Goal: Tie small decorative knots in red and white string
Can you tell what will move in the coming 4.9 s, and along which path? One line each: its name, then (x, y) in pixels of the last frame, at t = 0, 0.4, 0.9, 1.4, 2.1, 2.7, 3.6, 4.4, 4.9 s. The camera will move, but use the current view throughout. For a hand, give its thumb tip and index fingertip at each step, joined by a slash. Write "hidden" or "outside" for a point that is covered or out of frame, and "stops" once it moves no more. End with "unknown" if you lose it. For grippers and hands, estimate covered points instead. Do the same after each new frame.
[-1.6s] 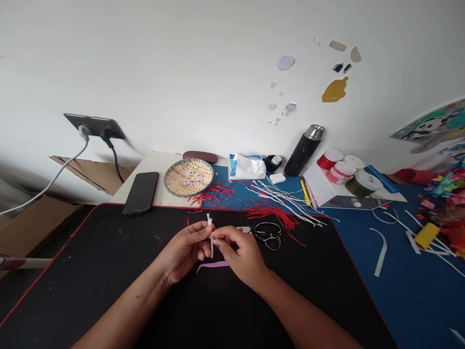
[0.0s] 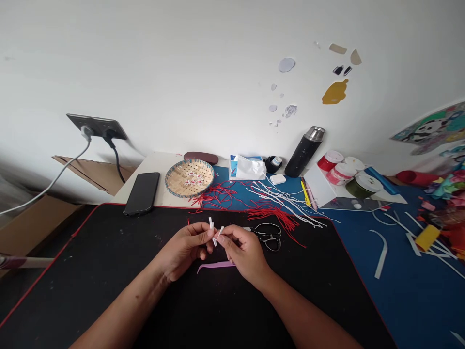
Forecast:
bundle of short white strings: (215, 233) (216, 233) (217, 234) (219, 233) (219, 235) (220, 243) (218, 230) stops
left hand: (218, 232)/(216, 236) (221, 235)/(218, 235) (224, 237)/(221, 232) (226, 237)/(229, 226) (224, 235)/(228, 223) (225, 240)/(227, 218) (221, 233)/(217, 228) (222, 233)/(219, 226) (220, 233)/(220, 230)
right hand: (218, 235)/(216, 241) (219, 234)/(219, 241) (220, 232)/(222, 241) (220, 230)/(222, 237) (221, 232)/(221, 236) (226, 226)/(226, 233) (225, 227)/(225, 232) (221, 231)/(223, 235) (221, 231)/(222, 235)

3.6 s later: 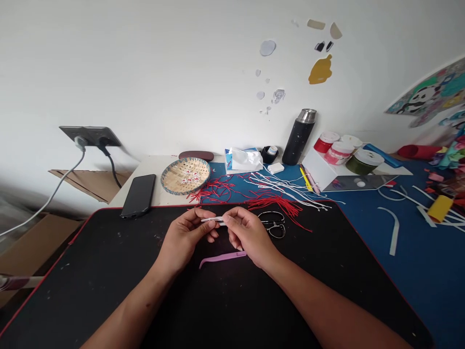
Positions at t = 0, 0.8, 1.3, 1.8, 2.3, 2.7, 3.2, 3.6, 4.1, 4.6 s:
right hand: (223, 215)/(224, 222) (219, 221)/(223, 226) (219, 220)/(221, 225) (220, 221)/(223, 226) (220, 222)/(224, 227) stops

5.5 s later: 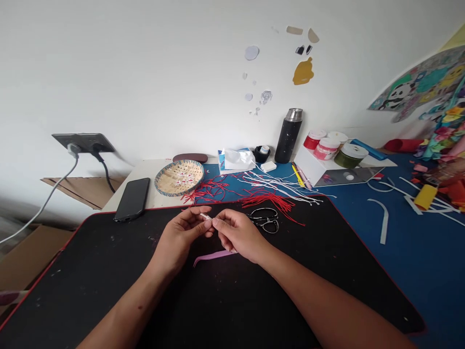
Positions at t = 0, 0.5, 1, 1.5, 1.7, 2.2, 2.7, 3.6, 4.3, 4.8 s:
bundle of short white strings: (207, 218) (206, 217) (209, 227) (208, 230) (208, 229) (209, 229) (214, 224) (215, 225) (210, 213) (213, 217)
left hand: (214, 222)/(211, 209) (211, 220)/(209, 211) (207, 224)/(210, 215) (208, 224)/(209, 219) (209, 223)/(208, 220) (211, 221)/(208, 222) (213, 220)/(211, 221) (219, 224)/(219, 228) (208, 210)/(210, 216) (211, 214)/(213, 221)

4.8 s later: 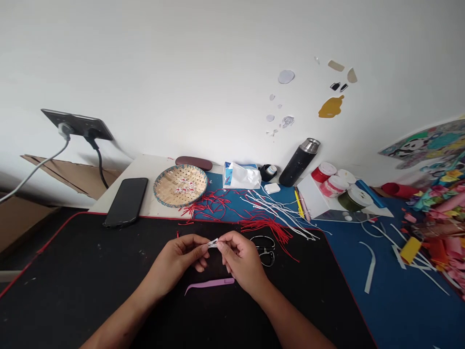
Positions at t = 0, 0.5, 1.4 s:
right hand: (218, 241)/(218, 247) (226, 235)/(222, 240) (221, 242)/(216, 246)

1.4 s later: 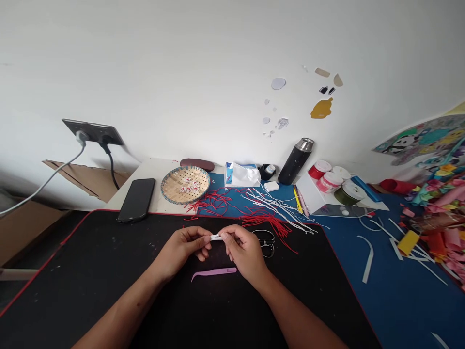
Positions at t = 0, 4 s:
left hand: (215, 236)/(214, 240) (221, 226)/(218, 221)

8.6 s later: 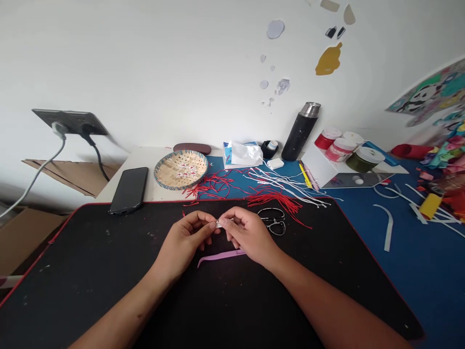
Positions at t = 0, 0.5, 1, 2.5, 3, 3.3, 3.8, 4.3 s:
left hand: (220, 222)/(216, 224) (219, 223)/(216, 225) (214, 220)/(211, 220) (210, 224)/(208, 220) (210, 224)/(208, 221) (210, 226)/(206, 222) (210, 221)/(207, 220) (220, 230)/(217, 222)
right hand: (220, 219)/(220, 223) (220, 220)/(219, 225) (226, 213)/(224, 219) (221, 222)/(219, 223) (222, 221)/(218, 226) (223, 222)/(216, 228) (226, 214)/(221, 213) (217, 227)/(213, 228)

